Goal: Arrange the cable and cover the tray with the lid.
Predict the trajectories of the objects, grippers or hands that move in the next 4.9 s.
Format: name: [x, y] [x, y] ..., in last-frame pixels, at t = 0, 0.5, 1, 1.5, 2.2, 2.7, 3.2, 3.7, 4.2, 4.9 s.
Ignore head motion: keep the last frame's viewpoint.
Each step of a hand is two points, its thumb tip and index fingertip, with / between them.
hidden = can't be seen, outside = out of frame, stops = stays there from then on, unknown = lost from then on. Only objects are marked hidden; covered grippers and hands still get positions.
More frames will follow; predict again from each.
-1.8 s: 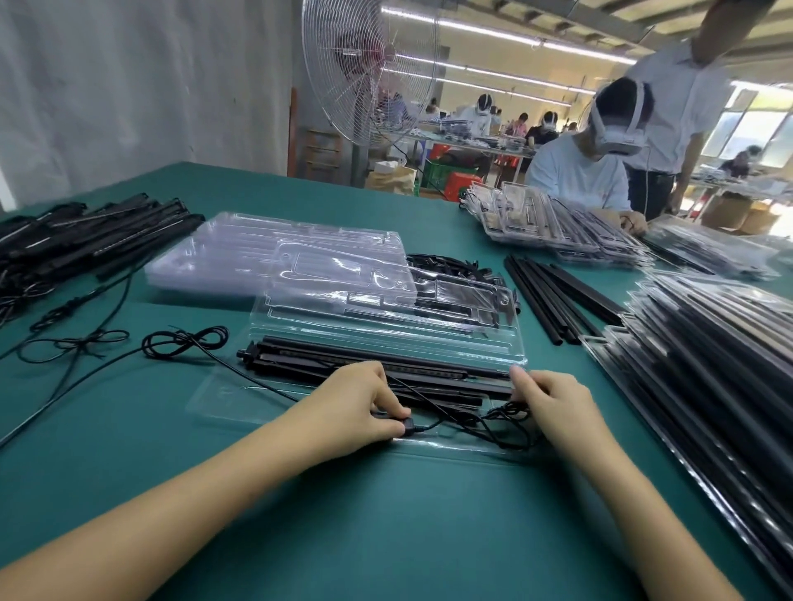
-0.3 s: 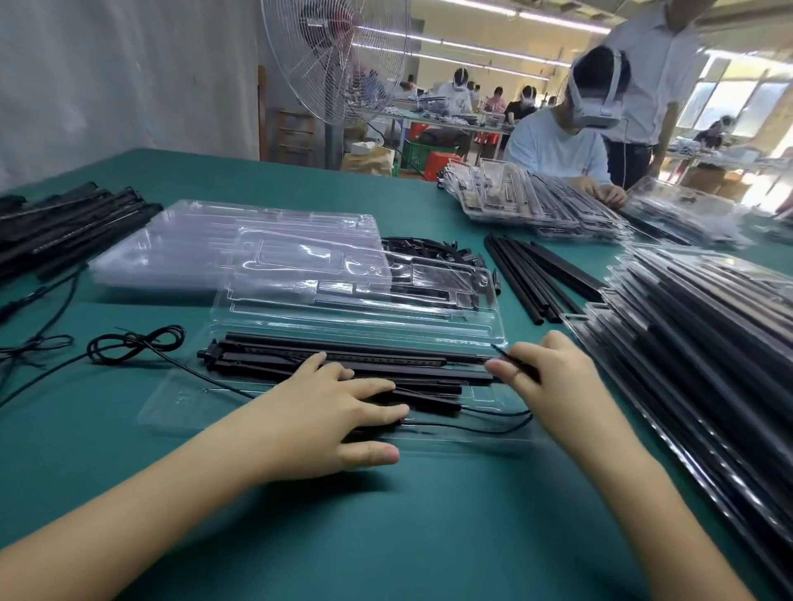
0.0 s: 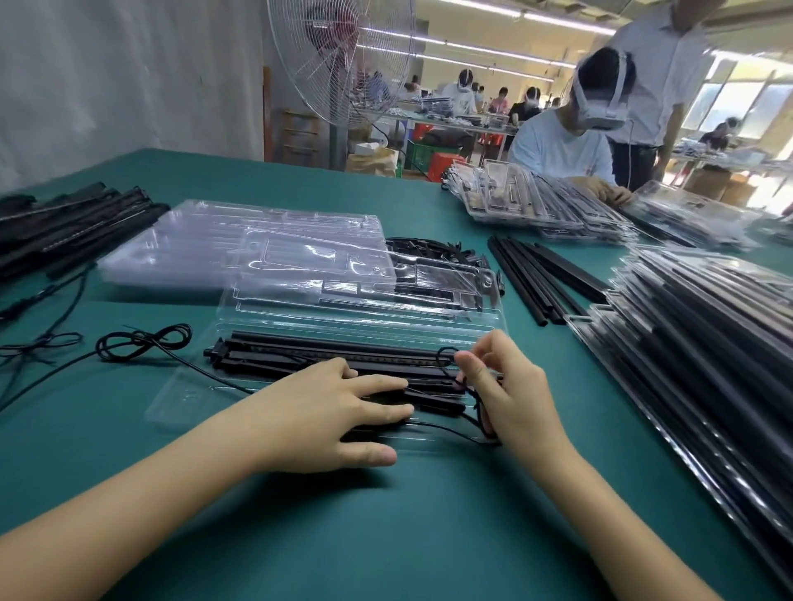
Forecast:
black USB cable with inline controller: [440, 426] [422, 425] [452, 430] [458, 423] [457, 422] [457, 424] [458, 425] [456, 426] stops
left hand: [401, 455]/[423, 402] [416, 451]/[430, 400] [422, 468]/[448, 400] [428, 475]/[448, 401] [429, 474]/[448, 401] [429, 476]/[451, 402] [428, 474]/[451, 402] [427, 476]/[453, 412] [425, 488]/[462, 424] [428, 493]/[462, 420]
right hand: [451, 351]/[467, 369] [415, 414]/[455, 403] [476, 441]/[462, 413] [481, 420]/[467, 398] [494, 420]/[482, 398] [508, 406]/[477, 413] [485, 437]/[479, 413] [480, 431]/[477, 407] [457, 436]/[480, 408] [452, 430]/[470, 407]

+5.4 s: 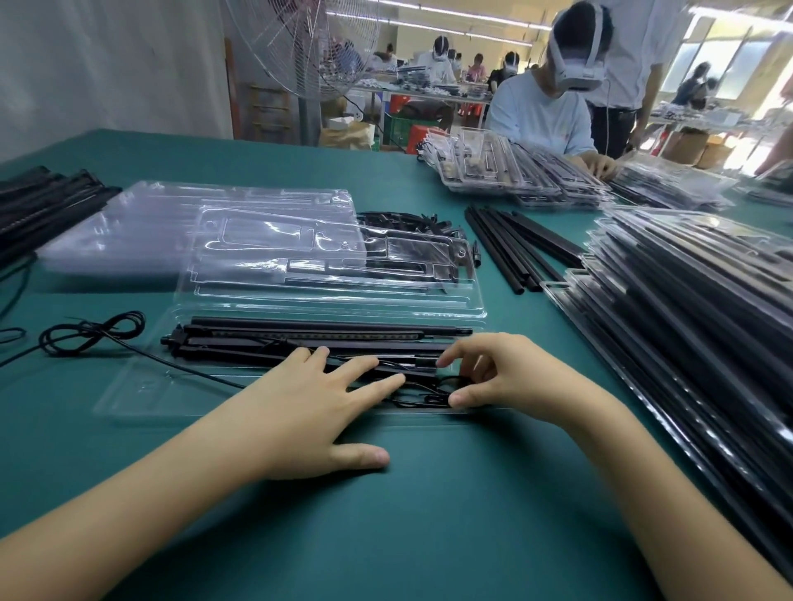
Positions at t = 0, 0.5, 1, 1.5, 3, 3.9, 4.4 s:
left hand: [392, 465]/[417, 371] [389, 474]/[423, 392] [399, 463]/[429, 395] [395, 471]/[430, 395] [421, 433]/[439, 359] [435, 434]/[462, 381] [437, 455]/[463, 389]
right hand: [440, 402]/[435, 369] [457, 397]/[444, 377] [462, 398]/[452, 373] [434, 403]/[450, 372] [434, 405]/[464, 383] [481, 405]/[464, 390] [471, 393]/[459, 380]

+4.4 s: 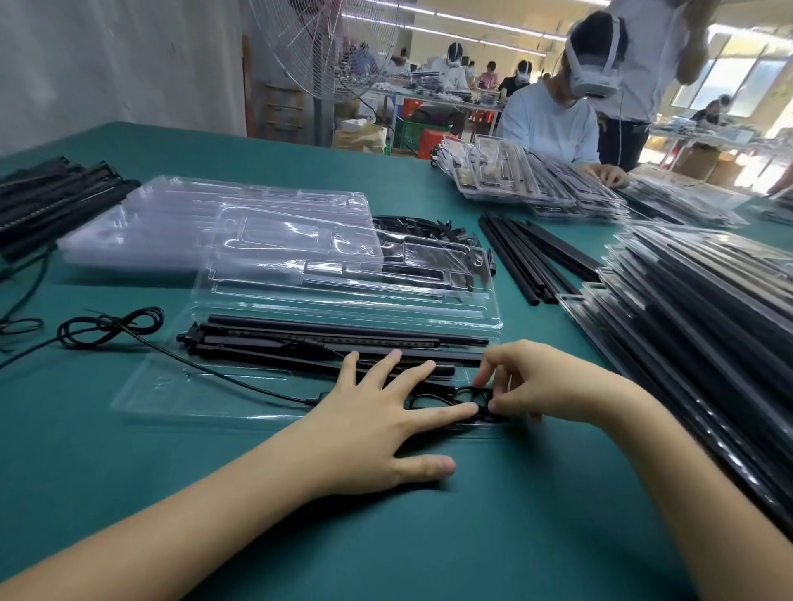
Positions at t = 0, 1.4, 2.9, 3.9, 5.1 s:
clear plastic clamshell tray with black rods: [330, 347] [332, 367] [327, 366] [310, 355] [364, 328]
black USB cable with inline controller: [446, 403] [436, 406] [387, 400] [365, 390] [376, 351]
left hand: [457, 469]/[483, 401] [459, 464]/[486, 410] [337, 383]/[351, 317] [319, 363]/[331, 300] [326, 365]/[340, 333]
right hand: [488, 405]/[477, 391] [466, 310]/[495, 367] [506, 388]/[518, 392] [493, 374]/[501, 365] [356, 337]/[364, 337]

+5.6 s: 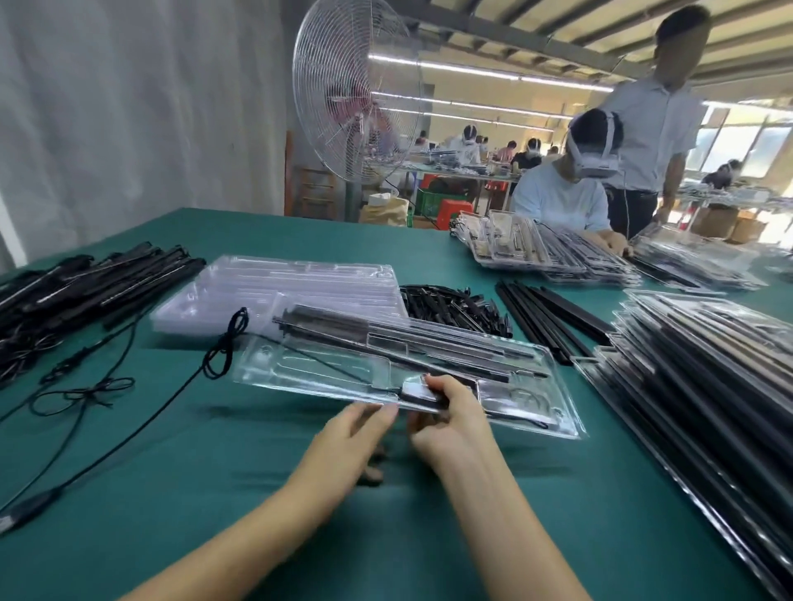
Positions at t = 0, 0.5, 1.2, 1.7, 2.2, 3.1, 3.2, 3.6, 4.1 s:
clear plastic clamshell tray with black rods: [403, 368] [401, 368] [404, 373] [412, 368] [408, 367] [408, 384] [409, 382] [411, 389] [426, 399]
black USB cable with inline controller: [421, 399] [412, 401] [412, 407] [413, 408] [410, 403] [487, 433] [493, 433] [412, 417] [417, 428]
left hand: [393, 402]/[398, 418] [416, 378]/[411, 380] [419, 385]/[408, 382] [417, 387]/[408, 383] [386, 353]/[405, 370] [384, 371]/[403, 369] [385, 370]/[398, 371] [386, 373]/[393, 372] [395, 376]/[400, 380]
right hand: [413, 380]/[427, 383] [397, 384]/[407, 388] [399, 386]/[405, 381] [399, 390]/[411, 388] [403, 382]/[416, 382] [375, 367]/[384, 341] [379, 358]/[383, 339] [408, 357]/[382, 346] [423, 356]/[389, 349]

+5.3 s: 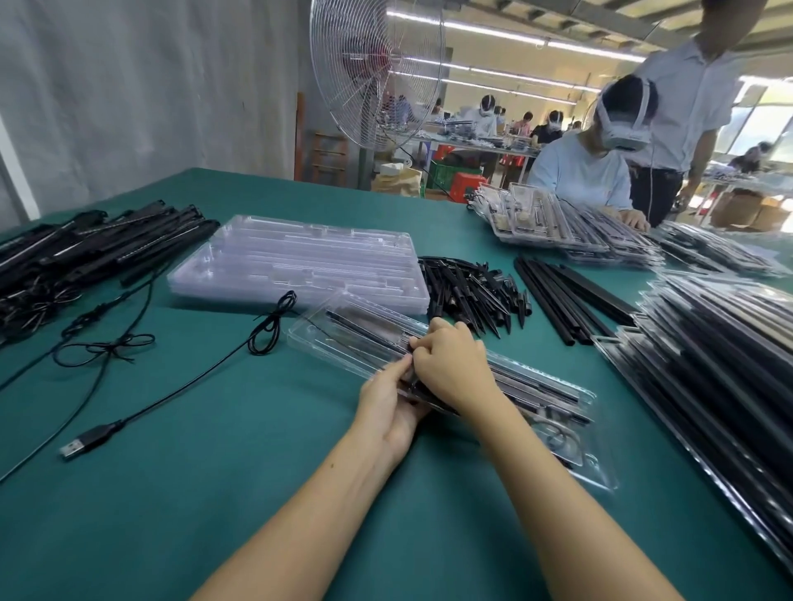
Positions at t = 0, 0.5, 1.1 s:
clear plastic clamshell tray with black rods: [452, 385] [440, 354] [469, 317]
black USB cable with inline controller: [428, 399] [434, 378] [461, 356]
left hand: [420, 354]/[425, 344] [414, 332]/[415, 328] [371, 270]/[372, 257]
right hand: [423, 344]/[411, 352] [544, 359]/[593, 346] [602, 318]/[574, 318]

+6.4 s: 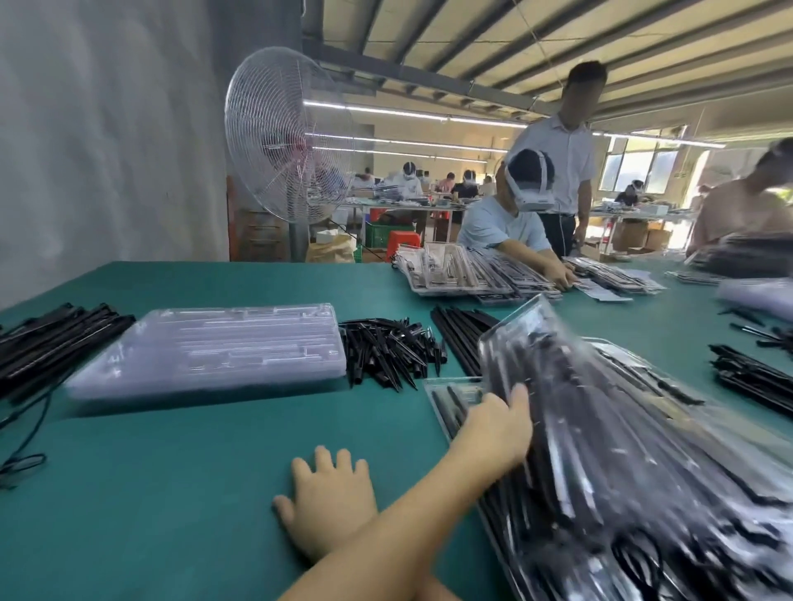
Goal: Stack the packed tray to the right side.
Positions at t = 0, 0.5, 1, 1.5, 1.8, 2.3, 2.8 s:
clear plastic clamshell tray with black rods: hidden [569, 430] [540, 433] [535, 421] [519, 403] [502, 413] [527, 442]
black USB cable with inline controller: hidden [651, 543] [626, 552] [634, 555] [625, 553] [652, 569] hidden

